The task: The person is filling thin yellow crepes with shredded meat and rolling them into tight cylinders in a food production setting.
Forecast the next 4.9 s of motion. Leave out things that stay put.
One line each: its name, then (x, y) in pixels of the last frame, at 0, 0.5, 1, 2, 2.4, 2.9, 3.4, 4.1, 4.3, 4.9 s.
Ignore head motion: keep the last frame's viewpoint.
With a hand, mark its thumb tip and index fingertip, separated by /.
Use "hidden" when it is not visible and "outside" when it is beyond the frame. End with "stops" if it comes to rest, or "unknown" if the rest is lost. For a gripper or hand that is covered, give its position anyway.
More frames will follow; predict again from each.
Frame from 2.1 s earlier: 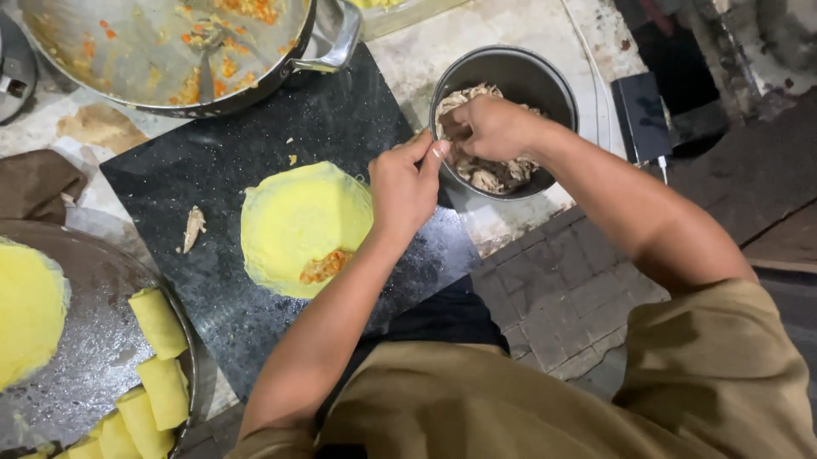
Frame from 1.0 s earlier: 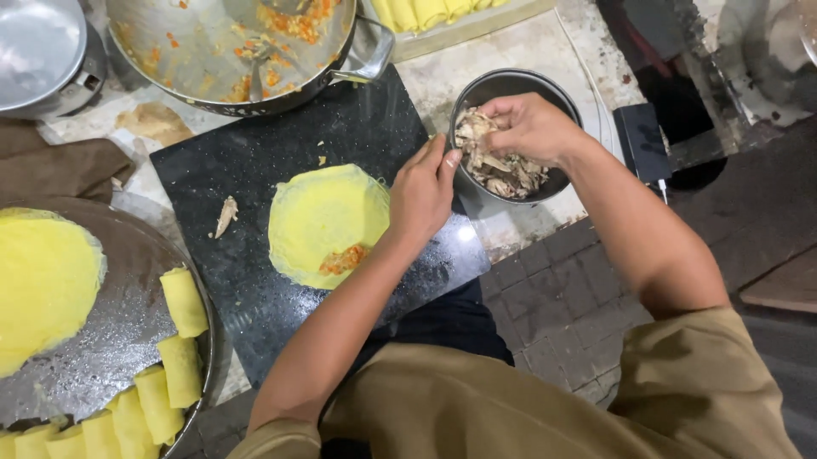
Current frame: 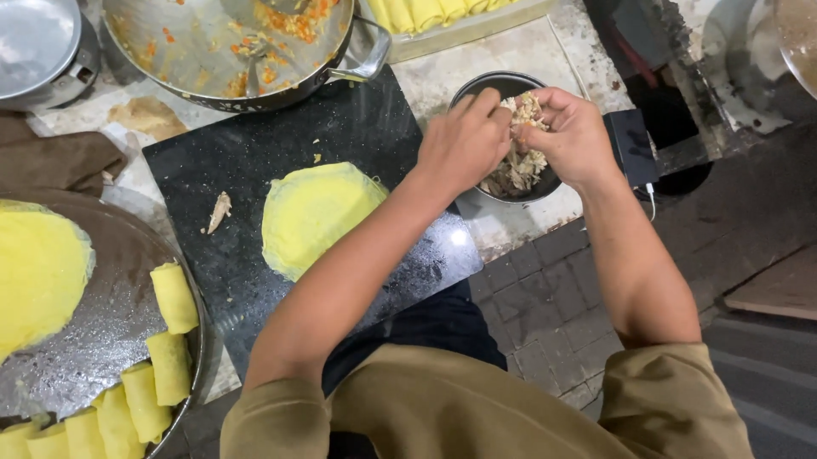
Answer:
handful of shredded chicken: (523, 115) (523, 115) (531, 105) (345, 193) (338, 211) (352, 234) (329, 250) (338, 244) (339, 243) (331, 252)
left hand: (505, 135)/(495, 127) (499, 112)/(506, 110) (455, 107)/(469, 100) (329, 220)/(316, 200) (318, 230)/(318, 220) (310, 253)/(317, 244) (313, 269)/(317, 259) (314, 261)/(320, 245) (332, 259)/(318, 229) (319, 262)/(324, 249)
right hand: (513, 129)/(517, 107) (519, 124)/(527, 109) (526, 110)/(536, 96) (344, 198)/(350, 176) (339, 225)/(333, 197) (350, 236)/(338, 228) (349, 240)/(328, 236) (374, 254)/(361, 231) (373, 242)/(362, 232) (345, 252)/(332, 243)

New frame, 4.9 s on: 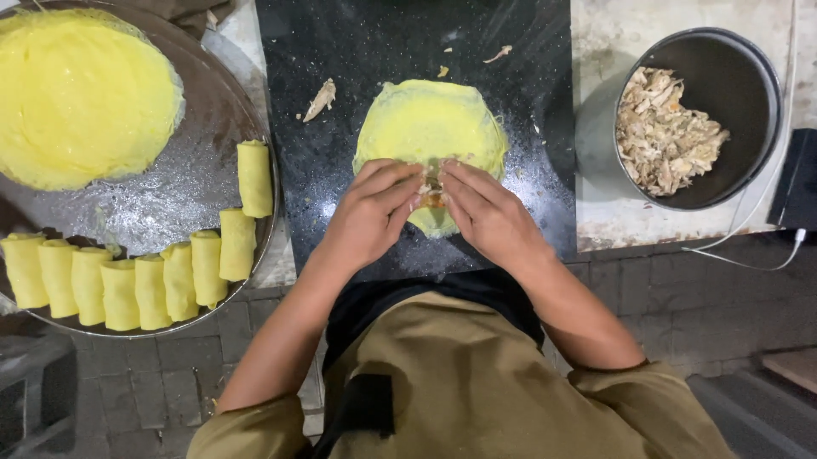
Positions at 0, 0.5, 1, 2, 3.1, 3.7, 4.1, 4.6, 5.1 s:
left hand: (419, 193)/(428, 180) (420, 192)/(442, 160) (441, 180)/(454, 175) (308, 106)/(301, 116) (421, 196)/(432, 182) (405, 187)/(413, 175) (405, 199)/(416, 192) (392, 200)/(405, 189) (402, 199)/(410, 197)
right hand: (448, 191)/(439, 176) (461, 197)/(453, 202) (479, 197)/(477, 215) (492, 178)/(467, 157) (463, 184)/(443, 169) (468, 198)/(447, 179) (448, 192)/(419, 175) (462, 194)/(427, 179) (463, 194)/(438, 182)

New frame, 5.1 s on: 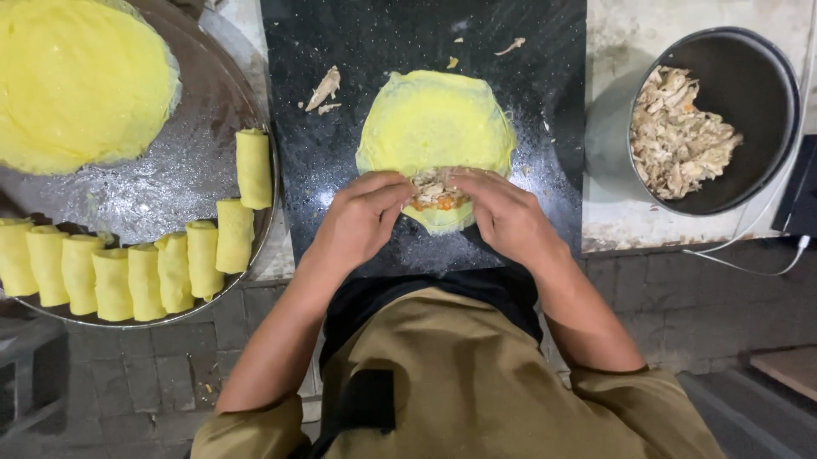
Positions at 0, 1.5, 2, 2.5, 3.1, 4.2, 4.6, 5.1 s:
left hand: (408, 196)/(417, 195) (408, 202)/(421, 192) (430, 213)/(425, 217) (432, 211)/(427, 202) (408, 202)/(419, 198) (441, 218)/(432, 216) (430, 198)/(430, 193) (425, 155)/(432, 153)
right hand: (472, 193)/(447, 180) (486, 197)/(463, 193) (498, 199)/(483, 194) (455, 211)/(461, 183) (464, 203)/(454, 184) (454, 206)/(458, 206) (451, 194)/(455, 188) (461, 159)/(467, 139)

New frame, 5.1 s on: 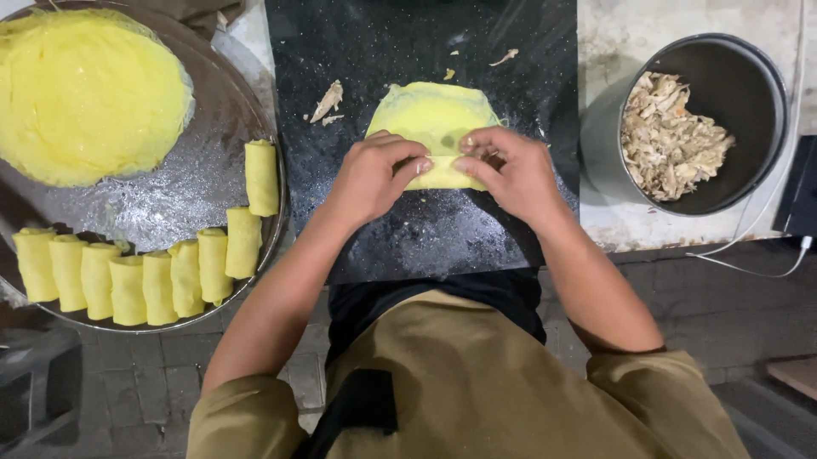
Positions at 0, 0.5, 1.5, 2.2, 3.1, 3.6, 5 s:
thin yellow crepe: (435, 138) (440, 138) (436, 136) (437, 140) (435, 142) (435, 129) (432, 115)
left hand: (424, 159)/(430, 157) (417, 158)/(417, 142) (429, 190)/(433, 167) (387, 192)/(386, 187) (427, 216)/(427, 200) (429, 166)/(439, 140) (426, 127)/(415, 101)
right hand: (458, 162)/(464, 143) (436, 189)/(428, 171) (440, 190)/(440, 156) (498, 185)/(499, 178) (446, 202)/(444, 191) (446, 161)/(442, 138) (451, 130)/(460, 106)

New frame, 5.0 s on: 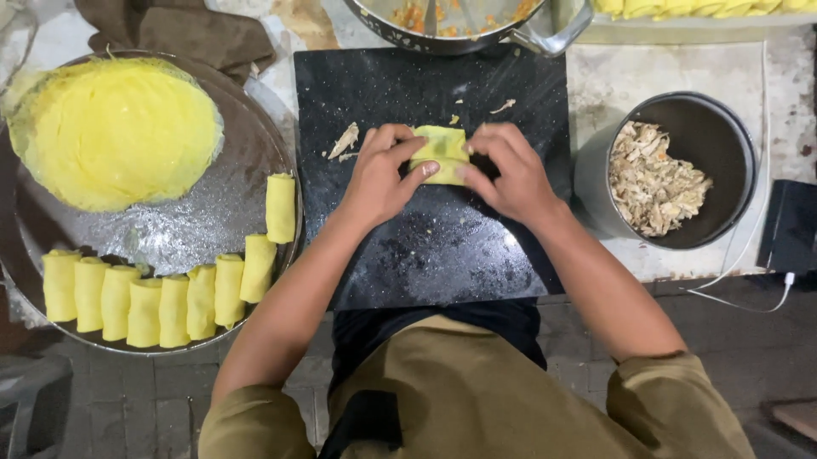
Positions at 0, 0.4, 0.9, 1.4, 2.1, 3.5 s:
thin yellow crepe: (440, 156) (440, 148) (444, 145) (438, 184) (428, 163) outside
left hand: (434, 166)/(425, 143) (446, 161)/(443, 133) (435, 169)/(436, 136) (421, 189)/(415, 181) (424, 175)/(426, 146) (418, 261)/(404, 237)
right hand: (457, 169)/(465, 148) (457, 153)/(451, 143) (454, 166)/(450, 143) (454, 173)/(450, 168) (434, 177)/(426, 147) outside

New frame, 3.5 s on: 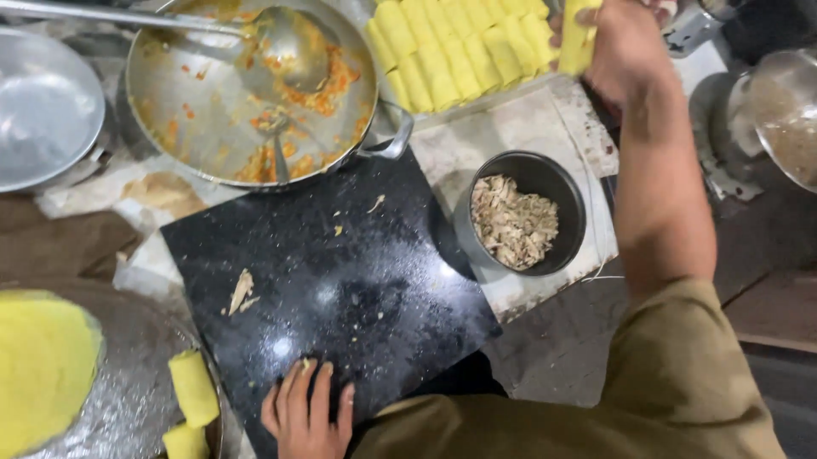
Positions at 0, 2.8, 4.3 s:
thin yellow crepe: (578, 34) (348, 206) (155, 372)
left hand: (350, 385)/(329, 367) outside/(108, 458) (176, 384)/(149, 396)
right hand: (577, 15)/outside (355, 263)/(304, 219) (562, 46)/(570, 34)

